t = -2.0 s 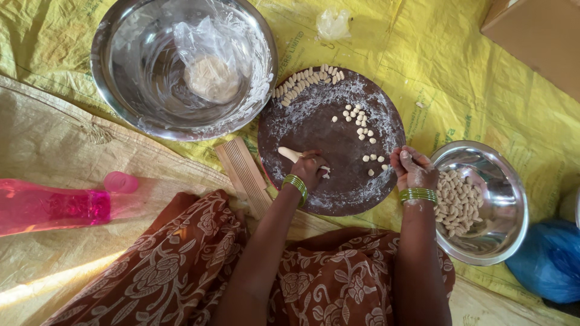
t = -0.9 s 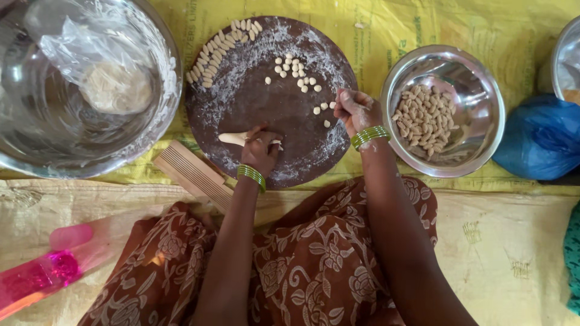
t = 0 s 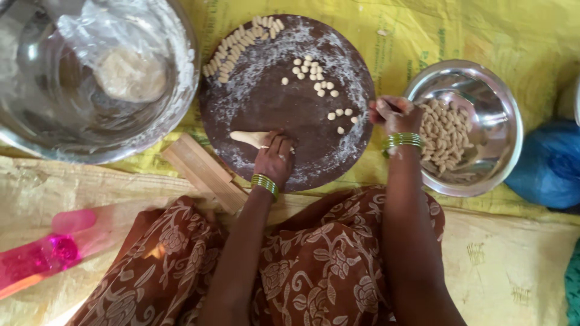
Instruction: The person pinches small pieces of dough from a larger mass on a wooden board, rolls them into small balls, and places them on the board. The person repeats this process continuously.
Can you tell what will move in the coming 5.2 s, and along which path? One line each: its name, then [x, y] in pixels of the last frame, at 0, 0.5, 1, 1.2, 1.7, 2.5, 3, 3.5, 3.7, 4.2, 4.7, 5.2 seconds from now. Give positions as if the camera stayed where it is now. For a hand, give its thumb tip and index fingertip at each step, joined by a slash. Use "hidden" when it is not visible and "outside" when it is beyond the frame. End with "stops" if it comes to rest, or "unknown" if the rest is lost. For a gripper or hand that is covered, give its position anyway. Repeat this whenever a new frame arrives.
small dough ball: [354, 120] [344, 113] hidden hidden hidden hidden hidden hidden hidden hidden hidden hidden
small dough ball: hidden hidden hidden hidden hidden [271, 135] [278, 143] [298, 115] [308, 109] [314, 108] [313, 114] [311, 113]
bunch of small dough balls: [340, 117] [339, 111] [312, 78] [308, 85] stops
left hand: [290, 152]/[292, 143] [289, 151]/[288, 140] [287, 148]/[288, 136] [287, 148]/[287, 139] [283, 147]/[277, 133] [278, 144]/[275, 135] [279, 147]/[278, 135] stops
right hand: [379, 99]/[379, 99] [330, 126]/[350, 100] [308, 87]/[321, 65] [326, 83]/[325, 75] [316, 96]/[316, 92] [284, 142]/[276, 131] [289, 146]/[287, 145] [310, 114]/[308, 107] [321, 117]/[317, 103] [324, 103]/[319, 103] [323, 111]/[322, 108] [323, 111]/[319, 105]

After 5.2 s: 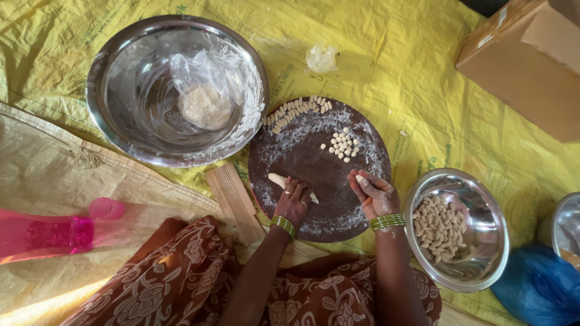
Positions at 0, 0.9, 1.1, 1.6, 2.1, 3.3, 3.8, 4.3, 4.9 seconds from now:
small dough ball: [362, 180] [372, 177] [367, 180] [371, 177] [367, 175] [381, 150] stops
small dough ball: hidden hidden hidden hidden hidden [322, 197] [354, 185] [348, 179] [331, 189]
left hand: [309, 199]/[311, 187] [309, 199]/[310, 187] [309, 199]/[311, 187] [308, 198]/[310, 187] [311, 191]/[308, 187] [315, 188]/[308, 182] [315, 190]/[310, 182] [313, 192]/[310, 183] [323, 194]/[328, 181]
right hand: [364, 180]/[362, 173] [370, 175]/[366, 173] [369, 179]/[367, 174] [373, 177]/[372, 171] [363, 178]/[369, 173] [322, 199]/[324, 198] [355, 185]/[353, 179] [356, 180]/[350, 172] [333, 188]/[337, 173]

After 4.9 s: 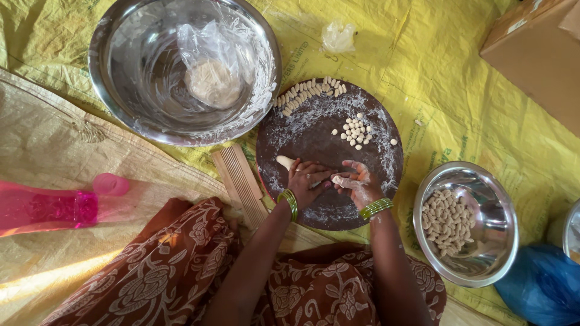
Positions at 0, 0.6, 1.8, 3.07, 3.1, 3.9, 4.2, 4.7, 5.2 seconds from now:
small dough ball: [337, 179] [331, 180] [375, 170] [374, 171] [371, 170] [381, 167] stops
left hand: [330, 184]/[335, 171] [328, 182]/[330, 176] [320, 190]/[321, 182] stops
right hand: [339, 178]/[344, 164] [334, 179]/[341, 166] [374, 167]/[374, 162] [380, 165]/[376, 164] [380, 164]/[375, 164] [381, 165]/[381, 163] [381, 167]/[380, 162] [383, 166]/[383, 163] [379, 167]/[379, 158]

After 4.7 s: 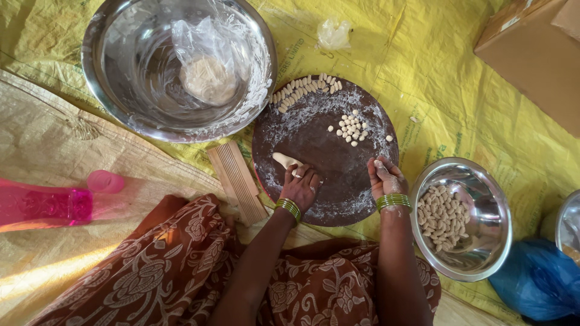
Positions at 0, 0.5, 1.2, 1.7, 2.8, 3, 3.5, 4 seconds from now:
small dough ball: [378, 164] [376, 162] [361, 167] [362, 144] stops
small dough ball: hidden hidden hidden hidden hidden hidden [314, 182] [321, 192]
left hand: [316, 184]/[317, 178] [317, 185]/[318, 178] [317, 183]/[318, 176] [318, 182]/[319, 177] [322, 184]/[316, 164] [310, 186]/[317, 169] [314, 177]/[310, 172] [314, 179]/[311, 172]
right hand: [380, 162]/[380, 159] [377, 163]/[376, 154] [362, 166]/[367, 165] [378, 148]/[380, 144] [337, 176]/[337, 173] [353, 172]/[351, 171] [314, 186]/[322, 176] [322, 188]/[321, 191]

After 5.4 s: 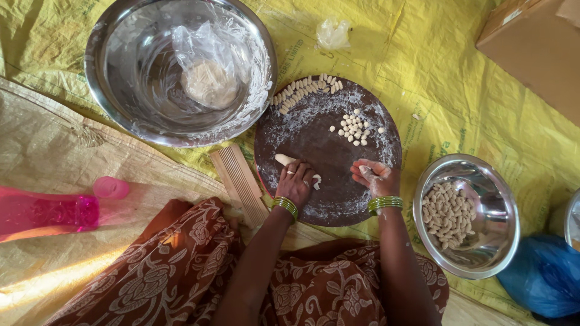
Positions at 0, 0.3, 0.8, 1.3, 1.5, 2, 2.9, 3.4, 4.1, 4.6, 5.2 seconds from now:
small dough ball: [364, 169] [372, 163] [370, 164] [371, 163] [370, 163] [372, 163] [367, 147] stops
small dough ball: hidden hidden hidden hidden hidden hidden hidden [317, 178] [339, 168] [331, 174] [325, 176]
left hand: [316, 180]/[313, 171] [315, 180]/[312, 173] [316, 180]/[312, 172] [315, 180]/[312, 171] [315, 180]/[312, 171] [316, 180]/[313, 171] [313, 172]/[310, 166] [313, 172]/[309, 165] [312, 174]/[308, 167] [327, 188]/[326, 170] [318, 173]/[319, 169]
right hand: [364, 165]/[360, 162] [371, 160]/[367, 163] [370, 162]/[368, 158] [372, 162]/[367, 160] [373, 162]/[369, 161] [377, 162]/[372, 158] [382, 163]/[380, 158] [316, 182]/[317, 177] [343, 171]/[338, 169] [333, 174]/[331, 176] [326, 177]/[324, 179]

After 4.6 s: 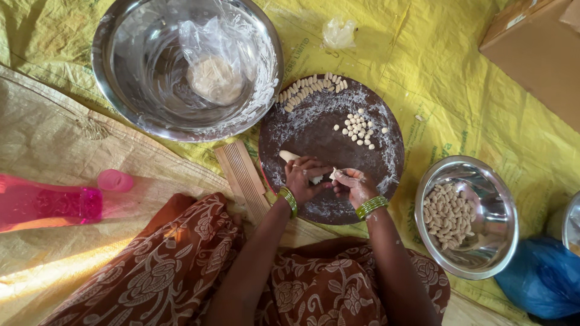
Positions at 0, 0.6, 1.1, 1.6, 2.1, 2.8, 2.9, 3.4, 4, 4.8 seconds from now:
small dough ball: [335, 174] [329, 176] [329, 175] [352, 171] [361, 166] [368, 165] [370, 164] [378, 163] [385, 173] [375, 151]
left hand: [331, 188]/[331, 170] [322, 173]/[323, 168] [322, 174]/[322, 170] [315, 176]/[312, 168] [310, 183]/[316, 171] [310, 183]/[316, 171] [310, 184]/[317, 171] [314, 169]/[316, 168] [318, 172]/[316, 166] [320, 174]/[316, 154]
right hand: [337, 173]/[335, 175] [330, 177]/[328, 178] [333, 178]/[329, 175] [348, 173]/[347, 164] [364, 164]/[353, 162] [367, 163]/[365, 159] [370, 160]/[368, 158] [382, 160]/[380, 159] [383, 167]/[382, 165] [322, 176]/[322, 171]

